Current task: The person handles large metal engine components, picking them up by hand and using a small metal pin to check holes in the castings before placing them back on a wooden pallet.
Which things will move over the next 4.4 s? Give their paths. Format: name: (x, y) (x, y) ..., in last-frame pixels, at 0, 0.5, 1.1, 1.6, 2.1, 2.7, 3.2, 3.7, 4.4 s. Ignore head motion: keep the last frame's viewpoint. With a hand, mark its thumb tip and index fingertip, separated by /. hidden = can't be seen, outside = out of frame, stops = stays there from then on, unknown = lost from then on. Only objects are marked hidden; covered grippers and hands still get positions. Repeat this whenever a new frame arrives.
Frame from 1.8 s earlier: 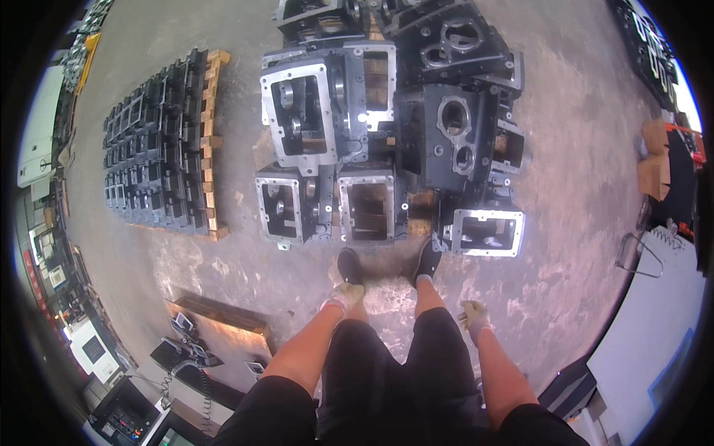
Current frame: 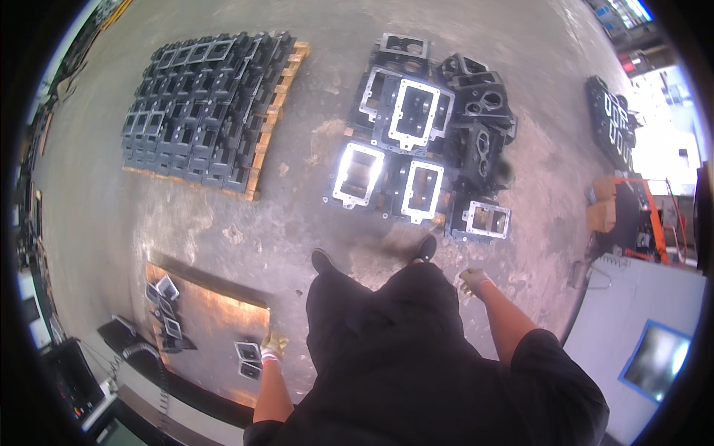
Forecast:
dark cast metal gearbox housing: (413, 114) (413, 114) (413, 114) (404, 117) (405, 116) (415, 113) (428, 155) (423, 173) (415, 176)
left hand: (281, 334)/(281, 335) (230, 269)/(230, 273) (251, 137)/(244, 137) (399, 91)/(401, 80) (412, 100)/(411, 88) (415, 90)/(413, 82) (422, 143)/(420, 136) (421, 159)/(420, 150) (393, 153)/(401, 143)
right hand: (461, 273)/(460, 276) (413, 289)/(413, 287) (418, 199)/(407, 203) (410, 178)/(395, 175) (409, 162)/(389, 165) (410, 151)/(394, 156) (413, 204)/(396, 208) (413, 218)/(396, 222) (387, 201)/(375, 208)

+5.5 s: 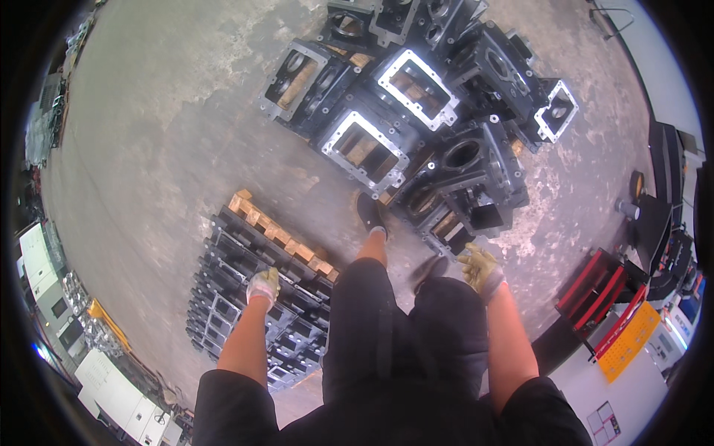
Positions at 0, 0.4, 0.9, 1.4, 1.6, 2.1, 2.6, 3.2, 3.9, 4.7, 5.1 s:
small metal gauge pin: hidden hidden hidden hidden hidden hidden hidden hidden (377, 172) (413, 171) (419, 167)
left hand: (274, 269)/(277, 283) (268, 319)/(268, 326) (206, 234)/(205, 244) (161, 147)/(153, 163) (179, 137)/(164, 155) (252, 124)/(232, 129) (294, 166)/(283, 157) (325, 184)/(330, 186) (319, 135)/(307, 128) (359, 128)/(370, 110) (358, 126)/(370, 112)
right hand: (474, 252)/(469, 247) (461, 272)/(453, 275) (444, 328)/(441, 325) (355, 324)/(358, 324) (342, 296)/(344, 297) (306, 275)/(309, 275) (326, 203)/(328, 197) (324, 194)/(330, 191) (384, 179)/(384, 175) (406, 166)/(409, 166) (415, 173)/(422, 170)

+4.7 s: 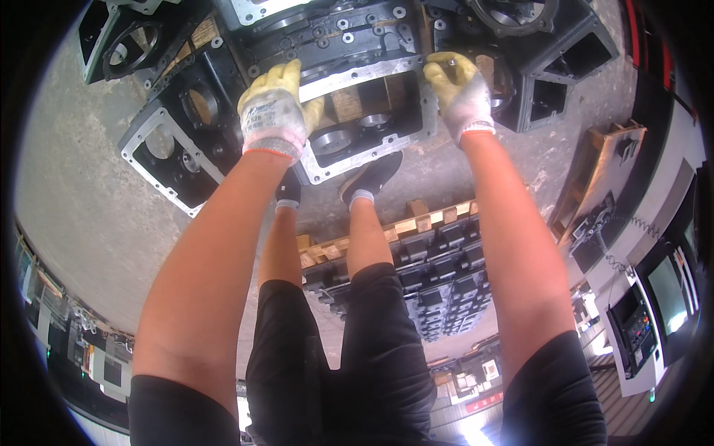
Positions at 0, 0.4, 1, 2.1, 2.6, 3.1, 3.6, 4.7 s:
dark cast metal gearbox housing: (355, 106) (355, 106) (355, 106) (355, 106) (355, 106) (355, 106) (355, 106) (382, 137)
small metal gauge pin: (448, 67) (450, 55) (431, 63) hidden hidden (443, 72) hidden hidden
left hand: (316, 95)/(297, 60) (312, 97)/(299, 62) (312, 97)/(301, 63) (313, 96)/(302, 64) (312, 96)/(301, 64) (309, 95)/(299, 64) (377, 161)/(375, 111) (406, 191)/(388, 164)
right hand: (433, 70)/(433, 65) (455, 69)/(455, 53) (439, 68)/(444, 61) (434, 62)/(446, 72) (435, 58)/(442, 71) (453, 81)/(458, 81) (449, 218)/(437, 227) (422, 221)/(406, 218)

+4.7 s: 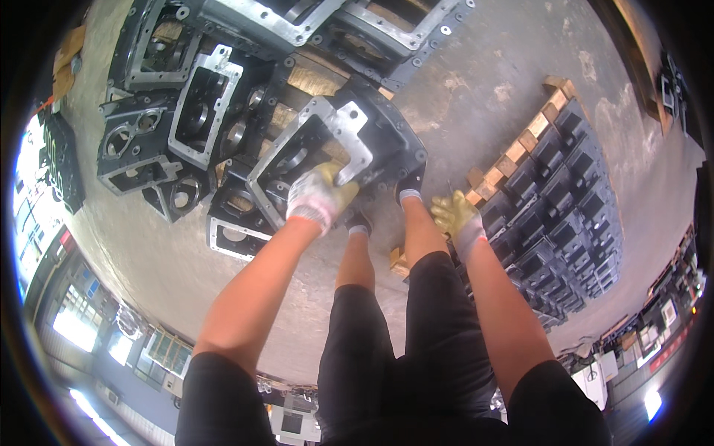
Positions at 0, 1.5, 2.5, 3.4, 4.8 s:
dark cast metal gearbox housing: (332, 156) (290, 111) (275, 143) stops
small metal gauge pin: hidden (331, 105) (300, 188) (300, 181) (295, 180)
left hand: (355, 188)/(339, 174) (298, 140)/(277, 108) (267, 198)/(265, 187) (286, 191)/(280, 180) (283, 192)/(278, 180)
right hand: (454, 192)/(440, 198) (331, 118)/(330, 120) (307, 196)/(304, 185) (309, 186)/(308, 184) (302, 179)/(304, 193)

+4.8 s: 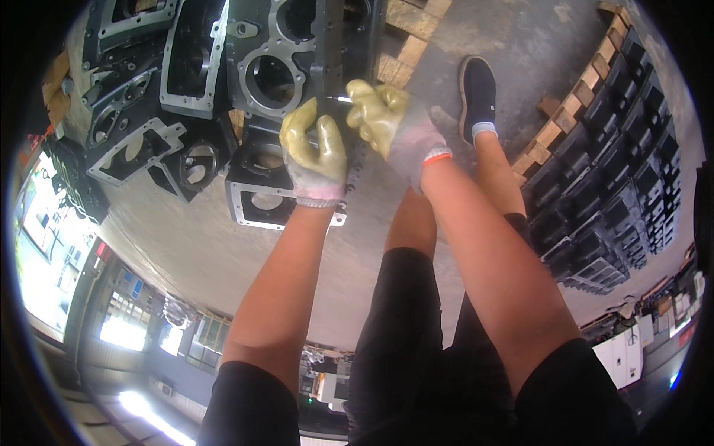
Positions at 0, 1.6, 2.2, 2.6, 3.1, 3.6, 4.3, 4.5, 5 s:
dark cast metal gearbox housing: (307, 65) (311, 59) (315, 73) (311, 81) (307, 79) (308, 76) (303, 66) stops
small metal gauge pin: (344, 99) (334, 98) (353, 86) (349, 103) (369, 105) (365, 104) (350, 102) stops
right hand: (356, 94)/(359, 118) (343, 97)/(344, 130) (367, 98)/(370, 87) (360, 116)/(355, 102) (368, 112)/(361, 102) (368, 108)/(358, 90) (366, 102)/(362, 117) (366, 101)/(369, 128) (361, 97)/(367, 117)

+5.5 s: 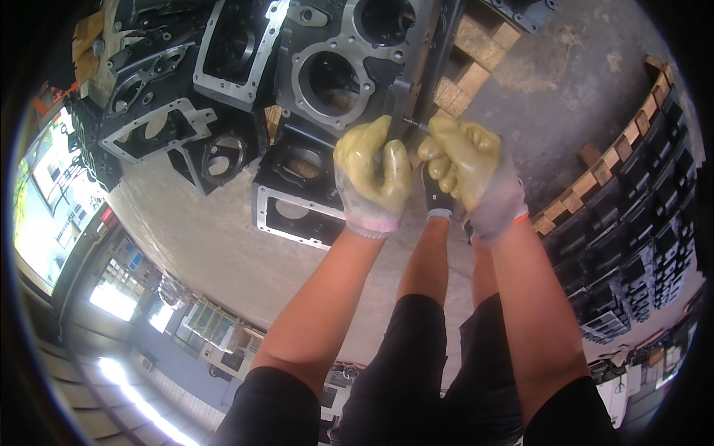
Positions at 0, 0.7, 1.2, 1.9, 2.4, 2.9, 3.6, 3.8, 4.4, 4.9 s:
dark cast metal gearbox housing: (363, 67) (361, 67) (361, 66) (361, 68) (359, 55) (354, 56) (354, 56) (382, 57) (411, 57) (455, 80)
small metal gauge pin: (419, 125) (421, 125) (438, 131) (439, 136) (445, 136) (470, 153) hidden hidden hidden hidden
left hand: (392, 144)/(385, 125) (396, 143)/(387, 124) (399, 144)/(388, 122) (400, 145)/(389, 122) (399, 147)/(390, 120) (401, 153)/(379, 129) (298, 136)/(312, 124) (303, 126)/(323, 122) (316, 106)/(357, 119) (356, 153)/(414, 168)
right hand: (436, 121)/(435, 150) (440, 124)/(431, 151) (423, 135)/(422, 137) (425, 133)/(426, 127) (440, 141)/(430, 120) (481, 167)/(476, 138) outside outside outside outside

